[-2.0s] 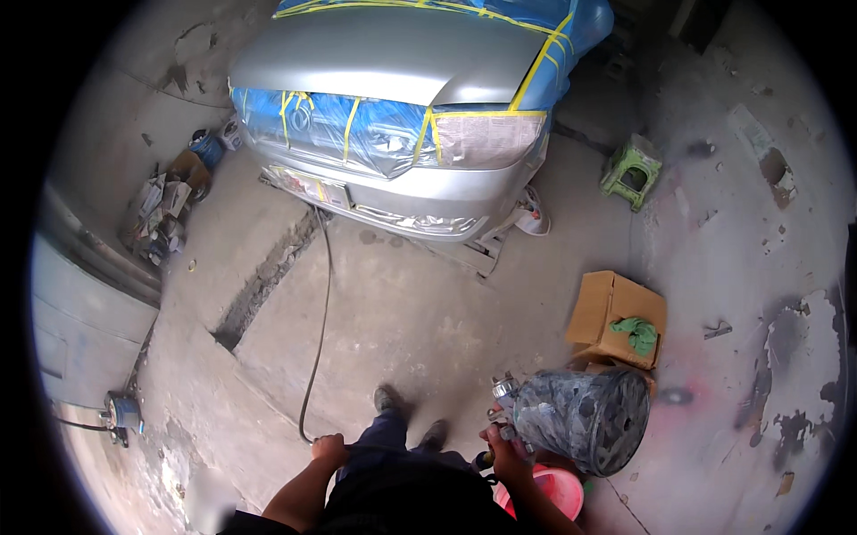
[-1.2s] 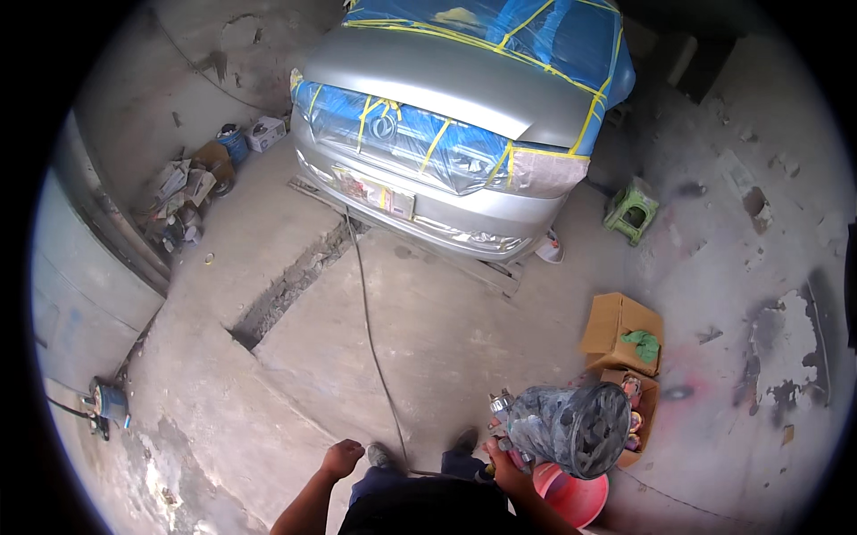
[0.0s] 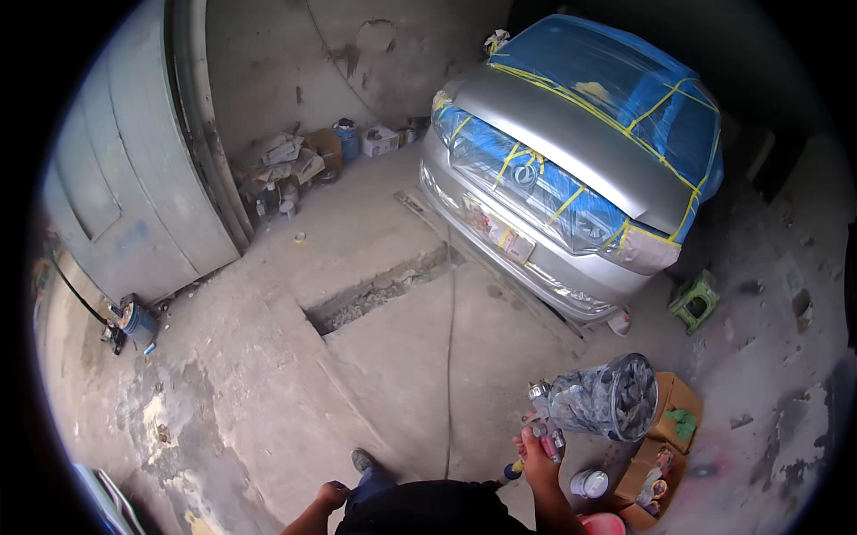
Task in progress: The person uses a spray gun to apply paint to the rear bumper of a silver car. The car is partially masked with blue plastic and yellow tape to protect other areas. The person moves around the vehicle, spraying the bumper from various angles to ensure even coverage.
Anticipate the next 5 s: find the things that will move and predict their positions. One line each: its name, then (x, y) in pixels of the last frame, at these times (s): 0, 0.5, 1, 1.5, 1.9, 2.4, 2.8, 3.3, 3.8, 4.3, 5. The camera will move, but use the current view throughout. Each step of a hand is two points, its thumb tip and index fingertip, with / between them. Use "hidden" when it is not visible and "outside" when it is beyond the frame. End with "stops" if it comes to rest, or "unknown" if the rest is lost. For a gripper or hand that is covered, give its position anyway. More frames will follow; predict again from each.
spray gun with black paint cup: (583, 404) (543, 314) (481, 234) (427, 191) (396, 181) (393, 186) (400, 174) (384, 158) (357, 149) (368, 146) (330, 134)
air hose: (450, 368) (399, 314) (409, 238) (383, 203) (365, 197) (392, 176) (403, 166) (396, 152) (382, 142) (400, 139) (370, 135)
left hand: (349, 491)/(346, 492) (284, 469)/(283, 469) (265, 390)/(266, 394) (242, 313)/(242, 315) (224, 278)/(225, 280) (248, 232)/(249, 237) (275, 184)/(275, 187) (284, 179)/(283, 182) (274, 182)/(272, 183) (323, 149)/(323, 151) (348, 140)/(348, 142)
right hand: (525, 431)/(528, 423) (483, 338)/(490, 333) (436, 248)/(441, 250) (391, 209)/(396, 212) (367, 200)/(369, 208) (366, 197)/(367, 201) (373, 181)/(373, 185) (362, 166)/(362, 169) (340, 154)/(341, 157) (353, 146)/(353, 149) (329, 132)/(330, 134)

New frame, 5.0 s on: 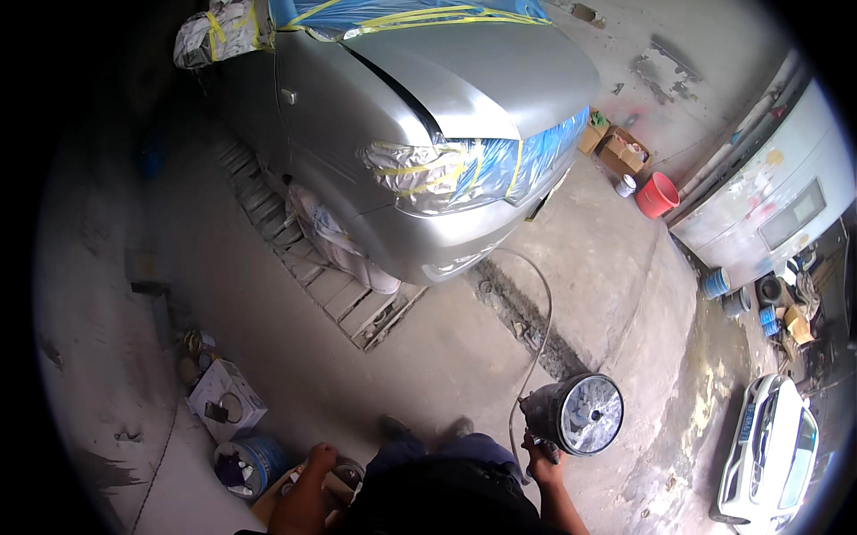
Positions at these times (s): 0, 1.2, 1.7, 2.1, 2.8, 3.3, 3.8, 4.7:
spray gun with black paint cup: (562, 417) (573, 459) (584, 425) (582, 365) (634, 321) (680, 303) (671, 262) (652, 189)
air hose: (548, 328) (504, 380) (479, 357) (507, 335) (544, 298) (564, 274) (598, 249) (572, 203)
left hand: (335, 448)/(333, 450) (329, 420)/(327, 420) (309, 415)/(308, 414) (324, 403)/(321, 403) (353, 383)/(349, 384) (427, 307)/(425, 309) (535, 177)/(525, 175) (565, 127)/(555, 121)
right hand: (526, 442)/(530, 435) (502, 475)/(512, 462) (495, 453)/(507, 431) (509, 423)/(514, 387) (571, 373)/(574, 345) (621, 342)/(623, 320) (650, 295)/(637, 278) (646, 224)/(630, 217)

